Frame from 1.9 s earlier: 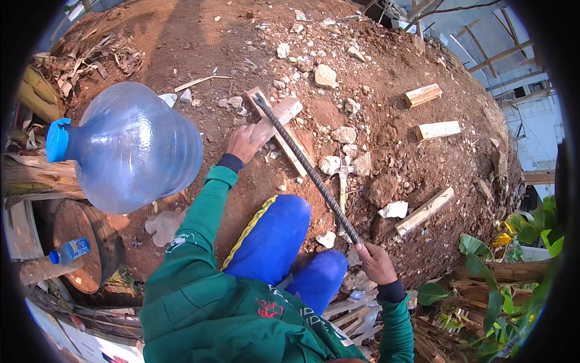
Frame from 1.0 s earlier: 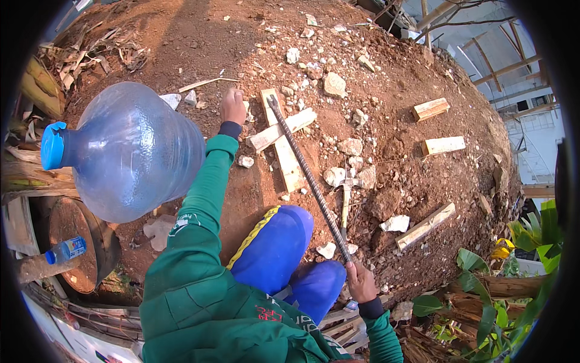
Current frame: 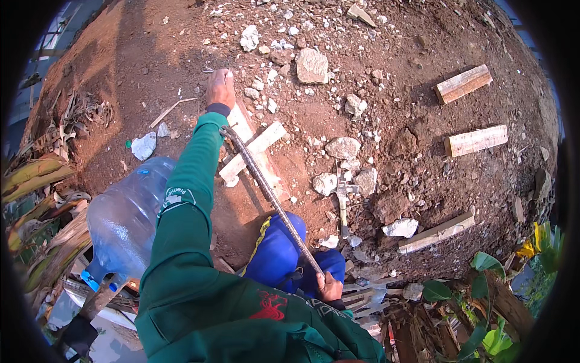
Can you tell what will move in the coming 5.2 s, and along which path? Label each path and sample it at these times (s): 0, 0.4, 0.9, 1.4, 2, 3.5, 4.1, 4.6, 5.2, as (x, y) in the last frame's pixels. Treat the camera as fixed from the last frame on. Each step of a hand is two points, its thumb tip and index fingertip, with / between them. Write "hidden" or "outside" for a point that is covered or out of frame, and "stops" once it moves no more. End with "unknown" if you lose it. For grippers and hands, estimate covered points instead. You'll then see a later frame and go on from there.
ribbed steel crowbar: (275, 201) (268, 205) (271, 208) (305, 257) (311, 287) (404, 277) stops
short pale wooden block: (253, 151) (253, 151) (253, 151) (253, 151) (253, 151) (331, 217) (328, 236) stops
reddish wooden plank: (255, 152) (255, 152) (255, 152) (255, 152) (255, 152) (255, 152) (252, 137) (334, 163) (500, 142)
left hand: (231, 76)/(228, 75) (216, 83)/(214, 80) (218, 76)/(216, 80) (295, 181)/(300, 179) (343, 171)/(338, 167) (319, 234)/(328, 227) (271, 146)/(250, 141) (319, 204)/(321, 172) (327, 224)/(331, 215)
right hand: (315, 272)/(322, 278) (312, 262)/(320, 266) (318, 268)/(323, 275) (304, 312)/(302, 314) (299, 317)/(296, 318) (338, 261)/(340, 246) (324, 236)/(334, 230) (311, 253)/(314, 249) (370, 252)/(384, 251)

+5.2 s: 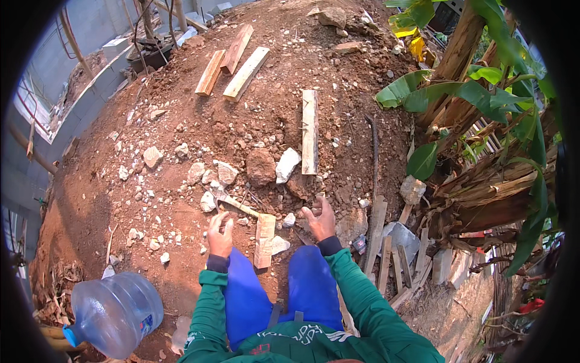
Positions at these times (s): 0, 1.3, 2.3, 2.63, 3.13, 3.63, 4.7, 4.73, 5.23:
ribbed steel crowbar: (375, 186) (375, 186) (375, 186) (375, 186) (375, 186) (368, 223) (216, 236) (214, 236) (208, 237)
short pale wooden block: (264, 240) (264, 240) (264, 240) (264, 240) (264, 240) (264, 236) (161, 231) (156, 230) (160, 221)
pale wooden plank with nails: (310, 132) (224, 248) (219, 256) (213, 255) (180, 231) (173, 223) stops
left hand: (231, 221)/(228, 213) (189, 229)/(210, 224) (178, 233)/(187, 227) (175, 232)/(188, 228) (151, 216)/(159, 215) (270, 243)/(246, 234) (174, 246)/(155, 233) (170, 245)/(151, 232) (174, 234)/(156, 224)
right hand: (303, 209)/(317, 198) (349, 262)/(365, 254) (338, 272)/(344, 268) (363, 242)/(372, 236) (367, 219)/(376, 218) (366, 263)/(361, 274) (281, 284)/(287, 287) (278, 283)/(284, 286) (245, 261)/(254, 268)

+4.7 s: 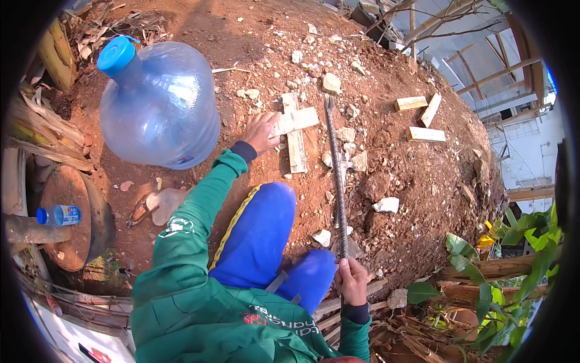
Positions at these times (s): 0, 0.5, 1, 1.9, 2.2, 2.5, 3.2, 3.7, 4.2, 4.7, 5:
ribbed steel crowbar: (340, 186) (327, 179) (352, 181) (337, 180) (323, 190) (309, 174) (301, 169) (305, 175) (337, 185) (353, 180) (341, 186)
short pale wooden block: (293, 122) (285, 116) (306, 132) (306, 152) (299, 154) (295, 158) (295, 158) (295, 156) (290, 127) (285, 119) (287, 122)
left hand: (278, 139)/(279, 114) (276, 135)/(274, 112) (294, 147)/(294, 124) (294, 166)/(296, 145) (280, 144)/(281, 136) (276, 91)/(275, 88) (277, 98)/(279, 96) (279, 167)/(270, 143) (273, 144)/(270, 126) (267, 126)/(264, 110) (272, 130)/(267, 115)
right hand: (344, 260)/(335, 265) (346, 226)/(338, 234) (369, 206)/(367, 216) (344, 201)/(348, 212) (333, 211)/(328, 220) (326, 218)/(321, 225) (318, 223)/(317, 229) (322, 220)/(321, 229) (346, 197)/(341, 212) (360, 178)/(354, 197) (349, 188)/(342, 206)

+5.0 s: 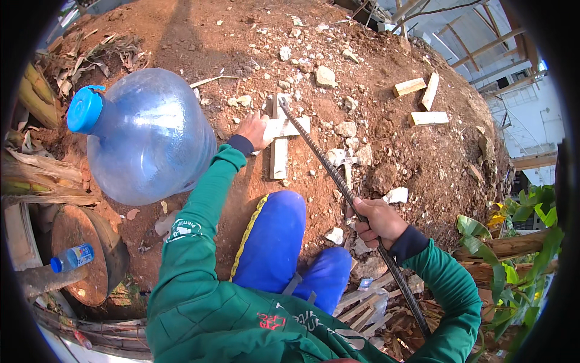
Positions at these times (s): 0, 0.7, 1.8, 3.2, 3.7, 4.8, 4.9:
ribbed steel crowbar: (349, 195) (333, 208) (322, 196) (301, 175) (319, 210) (331, 255) (329, 253)
short pale wooden block: (285, 128) (288, 128) (292, 129) (274, 124) (277, 139) (242, 168) (245, 164)
left hand: (270, 139)/(263, 123) (271, 141)/(265, 127) (268, 138)/(266, 127) (258, 140)/(252, 121) (263, 155)/(254, 135) (244, 178)/(240, 160) (250, 166)/(254, 149)
right hand: (357, 198)/(352, 217) (338, 218)/(333, 233) (341, 250)/(337, 258) (332, 231)/(332, 235) (336, 280)/(330, 291) (321, 320)/(314, 327) (317, 319)/(312, 327)

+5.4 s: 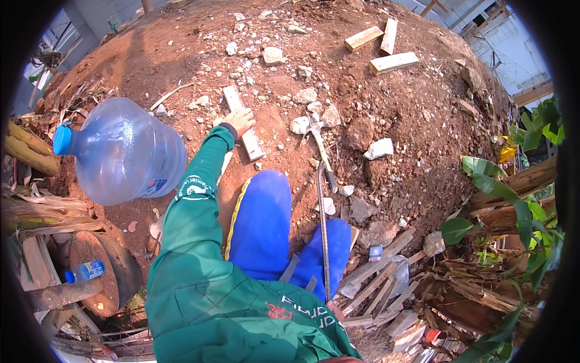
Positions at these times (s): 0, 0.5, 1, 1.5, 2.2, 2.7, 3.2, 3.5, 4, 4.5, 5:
ribbed steel crowbar: (324, 227) (322, 228) (324, 220) (313, 170) (321, 120) (328, 71) (315, 130) (303, 151) (286, 158) (283, 160) (322, 183)
short pale wooden block: (224, 163) (220, 167) (217, 171) (248, 103) (250, 106) (248, 103) (250, 99) (242, 99) (241, 98) (250, 95) (283, 114)
pale wooden plank with nails: (244, 123) (263, 104) (255, 122) stops
left hand: (246, 125)/(252, 120) (269, 91)/(249, 95) (224, 186)/(205, 169) (247, 119)/(236, 100) (253, 118)/(243, 103) (253, 115)/(244, 106) (258, 112)/(246, 103) (250, 120)/(236, 111) (247, 123)/(233, 114) (252, 123)/(234, 111) (278, 141)/(259, 131)
right hand: (328, 301)/(323, 312) (328, 302)/(323, 312) (333, 295)/(330, 306) (353, 255)/(351, 270) (383, 134)/(399, 161) (367, 56)/(397, 75) (363, 163)/(382, 190) (348, 202)/(358, 228) (319, 214)/(325, 230) (312, 215)/(314, 227) (344, 257)/(339, 271)

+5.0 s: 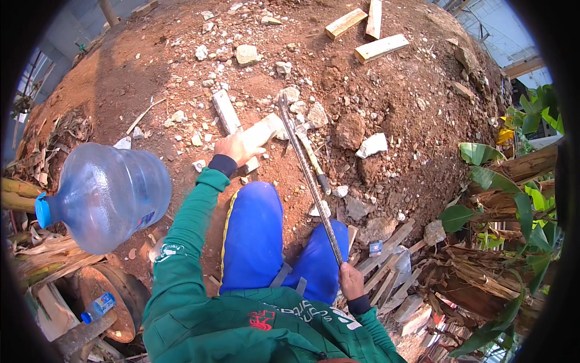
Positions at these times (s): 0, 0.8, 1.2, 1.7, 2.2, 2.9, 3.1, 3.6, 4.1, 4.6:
ribbed steel crowbar: (314, 189) (319, 224) (326, 226) (329, 216) (329, 231) (326, 225) (326, 228) (324, 226) (311, 228) (310, 218)
short pale wooden block: (260, 133) (302, 198) (302, 198) (302, 198) (295, 210) (282, 222) (285, 225) (298, 238) (298, 238) (238, 244)
left hand: (262, 151)/(242, 140) (297, 132)/(287, 140) (319, 124)/(322, 134) (272, 138)/(274, 142) (291, 172)/(283, 155) (285, 145)/(280, 144) (312, 134)/(312, 137) (315, 127)/(317, 126) (309, 130)/(306, 133) (267, 168)/(266, 161)
right hand: (343, 263)/(339, 276) (341, 297)/(337, 310) (333, 304)/(328, 314) (344, 282)/(341, 290) (341, 294)/(331, 309) (341, 293)/(329, 309) (339, 302)/(327, 317) (336, 301)/(326, 317) (334, 307)/(327, 318) (352, 276)/(352, 292)

